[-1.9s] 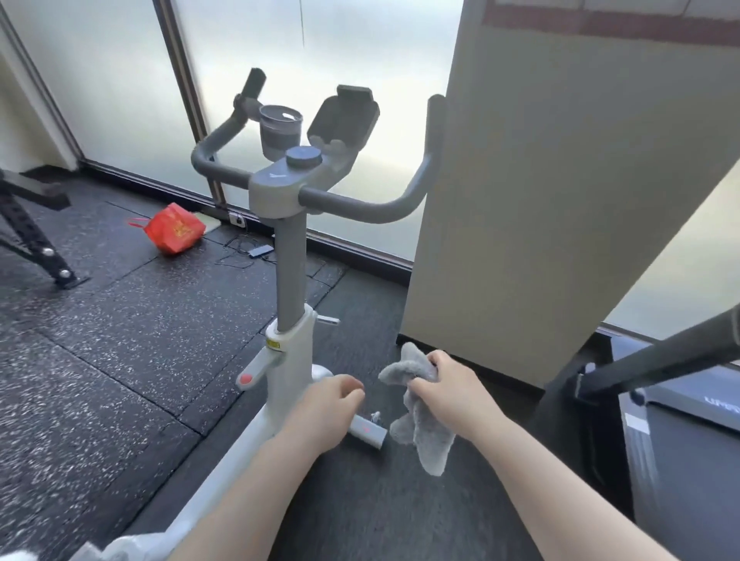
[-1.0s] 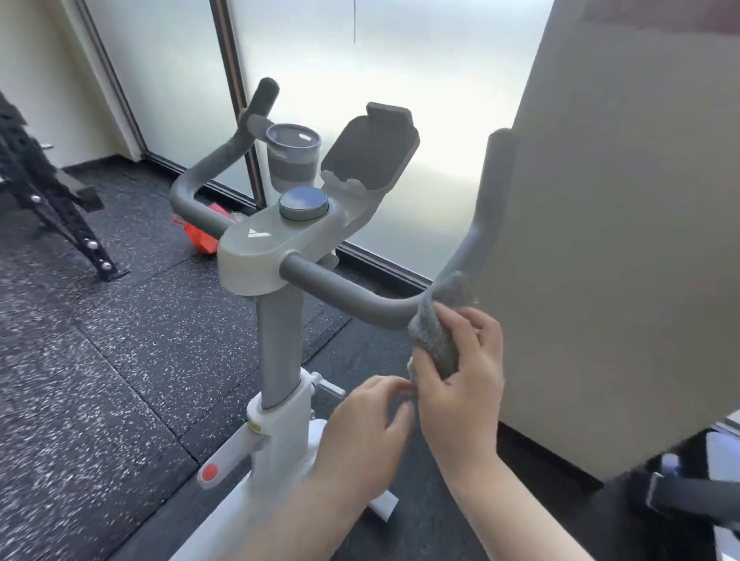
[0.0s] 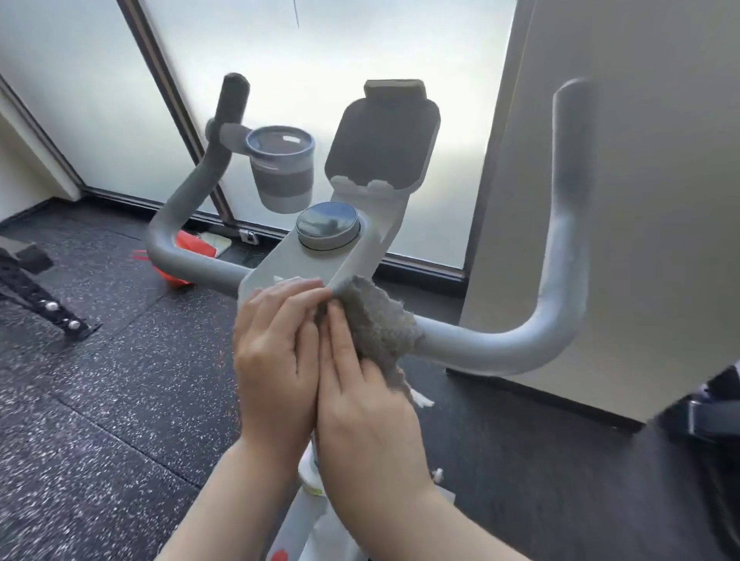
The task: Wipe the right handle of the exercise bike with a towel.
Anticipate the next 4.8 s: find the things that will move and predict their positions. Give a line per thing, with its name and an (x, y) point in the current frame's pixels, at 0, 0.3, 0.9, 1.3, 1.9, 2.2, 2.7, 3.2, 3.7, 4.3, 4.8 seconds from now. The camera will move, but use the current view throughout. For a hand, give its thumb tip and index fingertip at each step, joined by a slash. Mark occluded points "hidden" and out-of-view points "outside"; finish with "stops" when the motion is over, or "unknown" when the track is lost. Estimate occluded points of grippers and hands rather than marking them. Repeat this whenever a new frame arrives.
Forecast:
small grey towel: (377, 326) (383, 325) (391, 313) (351, 327) (422, 418) (417, 428) (344, 323) (353, 351) (358, 292) (377, 304) (376, 321)
left hand: (306, 309)/(327, 294) (309, 303)/(334, 287) (315, 306)/(337, 290) (310, 315)/(333, 296) (306, 314)/(328, 292) (303, 311)/(332, 292) (306, 317)/(332, 291) (316, 314)/(328, 287) (303, 304)/(328, 287) (340, 307)/(363, 292) (322, 308)/(352, 283)
right hand: (331, 390)/(325, 317) (347, 386)/(339, 308) (339, 353)/(351, 299) (346, 337)/(364, 300) (339, 326)/(355, 287) (346, 325)/(353, 286) (349, 323)/(362, 293) (357, 251)/(373, 249) (336, 317)/(355, 274) (392, 303)/(401, 295) (393, 337)/(404, 290)

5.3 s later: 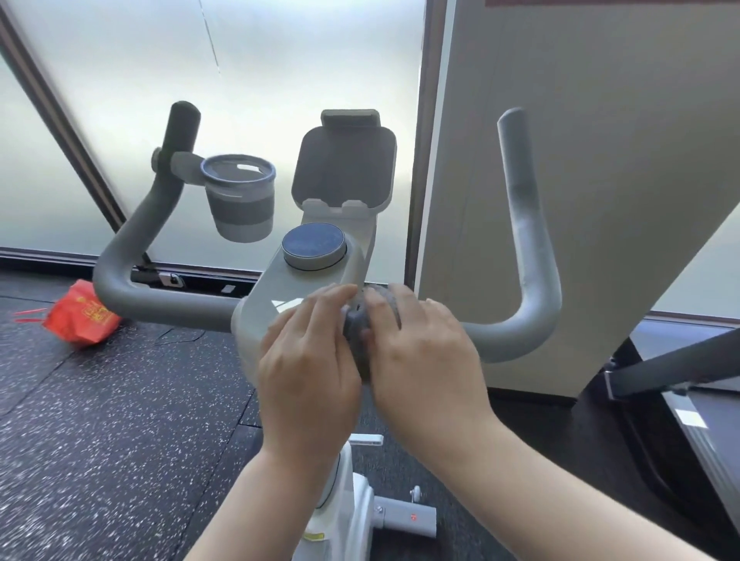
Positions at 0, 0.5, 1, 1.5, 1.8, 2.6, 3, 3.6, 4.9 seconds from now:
small grey towel: (361, 324) (382, 303) (459, 348) (482, 315) (523, 331) (544, 375) (543, 340) (413, 362) (356, 326)
left hand: (330, 322)/(348, 289) (346, 308)/(363, 297) (428, 316)/(442, 310) (463, 287)/(463, 297) (480, 290)/(486, 297) (471, 299)/(466, 305) (470, 301)/(468, 306) (394, 308)/(406, 291) (328, 304)/(347, 289)
right hand: (384, 334)/(383, 303) (383, 342)/(375, 307) (469, 339)/(453, 307) (496, 355)/(460, 321) (533, 328)/(491, 310) (518, 318)/(496, 320) (528, 296)/(501, 296) (428, 340)/(426, 295) (395, 338)/(387, 324)

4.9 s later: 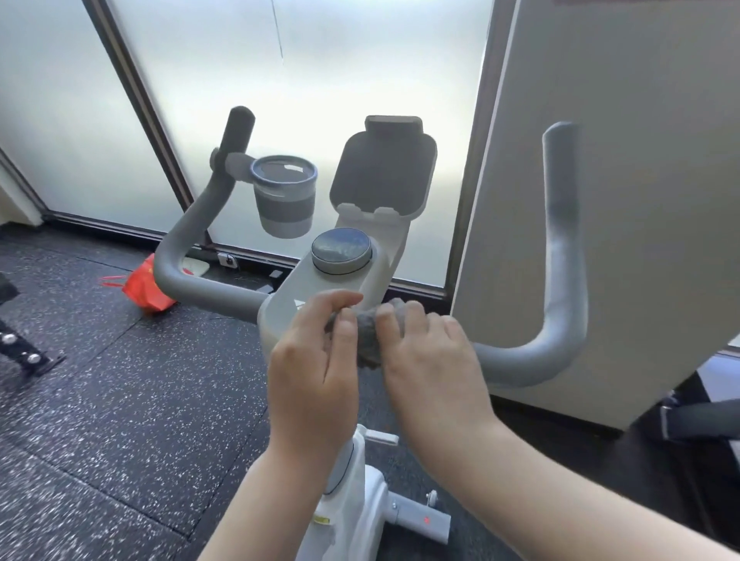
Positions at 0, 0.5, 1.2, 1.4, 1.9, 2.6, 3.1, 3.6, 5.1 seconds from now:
small grey towel: (371, 332) (436, 339) (550, 351) (536, 373) (561, 324) (560, 290) (561, 282) (575, 299) (577, 219)
left hand: (341, 311)/(361, 299) (396, 305)/(417, 293) (510, 286)/(513, 295) (495, 307)/(503, 307) (505, 311)/(507, 310) (507, 315)/(509, 316) (512, 292)/(520, 297) (542, 263)/(550, 277) (550, 272)/(554, 276)
right hand: (405, 349)/(403, 333) (400, 352)/(404, 326) (574, 334)/(532, 311) (552, 383)/(516, 338) (605, 332)/(575, 279) (543, 313)/(601, 261) (553, 260)/(624, 226) (613, 274)/(627, 272) (561, 260)/(539, 238)

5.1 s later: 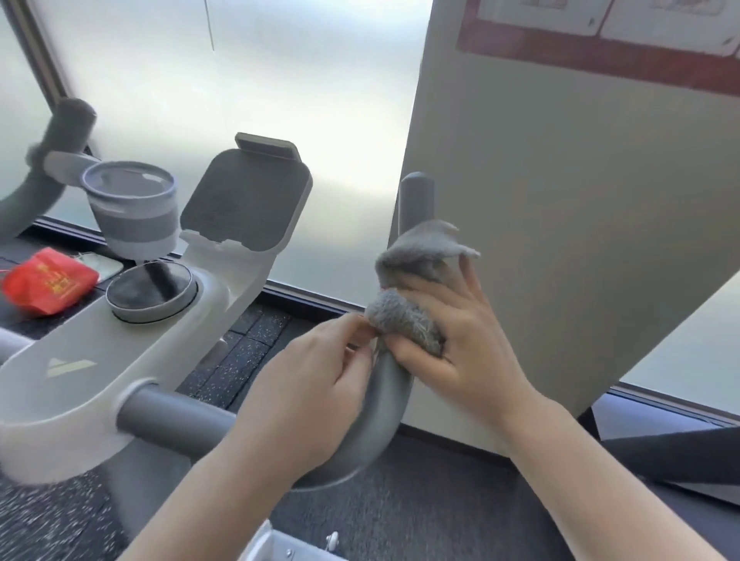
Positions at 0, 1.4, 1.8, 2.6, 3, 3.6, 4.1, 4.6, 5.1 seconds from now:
small grey towel: (414, 283) (438, 238) (436, 300) (381, 279) (384, 240) (400, 178) (384, 188) (398, 177) (407, 225)
left hand: (368, 345)/(380, 347) (411, 328)/(403, 296) (412, 333)/(409, 311) (391, 351)/(397, 339) (391, 349)/(400, 322) stops
right hand: (390, 329)/(378, 298) (462, 187)/(400, 214) (440, 278)/(434, 284) (380, 281)/(361, 260) (379, 242)/(372, 212) (396, 179)/(398, 169) (385, 184)/(385, 187) (390, 197)/(378, 186) (435, 229)/(418, 235)

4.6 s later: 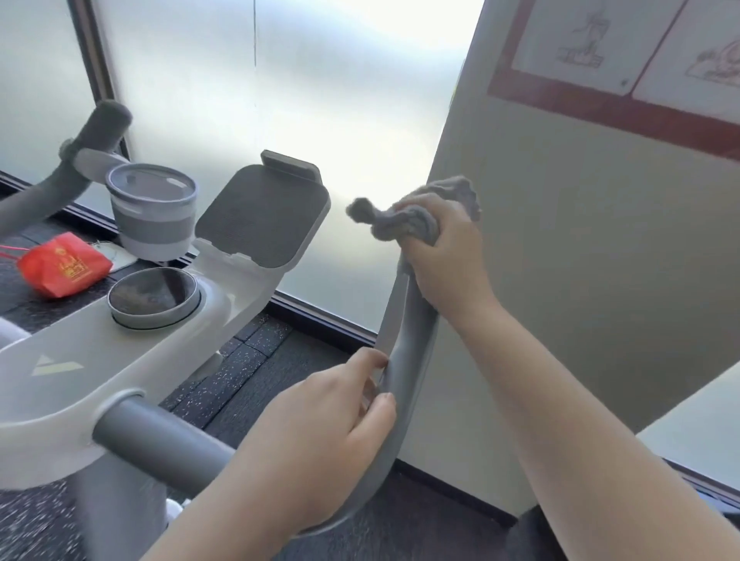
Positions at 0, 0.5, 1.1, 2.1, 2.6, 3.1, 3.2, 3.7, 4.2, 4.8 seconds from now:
small grey towel: (416, 213) (419, 262) (467, 254) (403, 311) (392, 385) (335, 477) (270, 431) (340, 479) (256, 505) (314, 503)
left hand: (387, 386)/(398, 365) (388, 392)/(399, 364) (363, 409)/(363, 408) (356, 445)/(307, 486) (269, 421)/(279, 432) (231, 431)/(261, 409) (228, 439)/(253, 425) (224, 440)/(257, 398) (240, 445)/(255, 421) (220, 448)/(249, 438)
right hand: (406, 232)/(395, 219) (448, 271)/(430, 272) (511, 253)/(491, 243) (381, 315)/(448, 264) (383, 407)/(359, 355) (257, 420)/(276, 465) (271, 421)/(300, 437) (246, 430)/(267, 453) (270, 522)/(274, 480) (350, 502)/(315, 457)

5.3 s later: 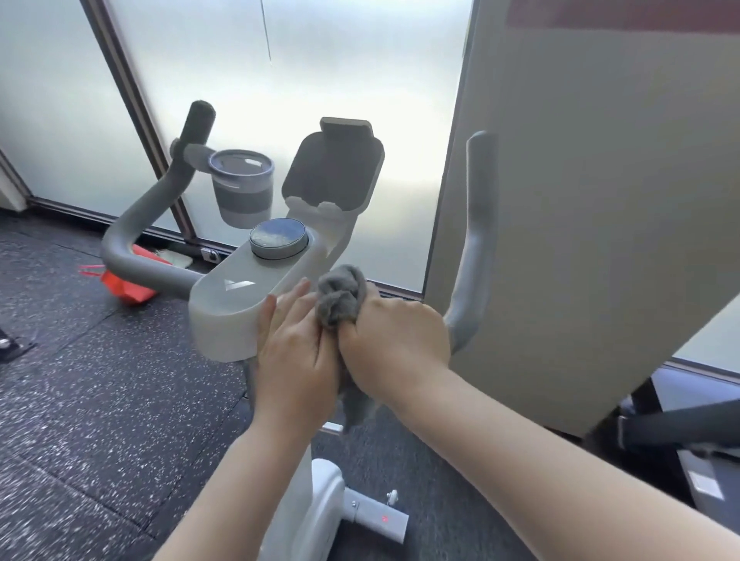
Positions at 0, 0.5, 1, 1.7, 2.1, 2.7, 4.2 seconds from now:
small grey towel: (342, 303) (358, 345) (422, 362) (415, 357) (326, 324) (359, 354) (356, 345)
left hand: (327, 312)/(345, 294) (326, 321)/(344, 291) (348, 315)/(348, 314) (324, 309)/(343, 301) (309, 305)/(341, 303) (325, 314)/(339, 295) (315, 303)/(336, 295)
right hand: (346, 298)/(361, 297) (387, 364)/(391, 333) (441, 367)/(403, 326) (432, 370)/(398, 324) (330, 333)/(332, 305) (363, 347)/(364, 337) (350, 347)/(362, 325)

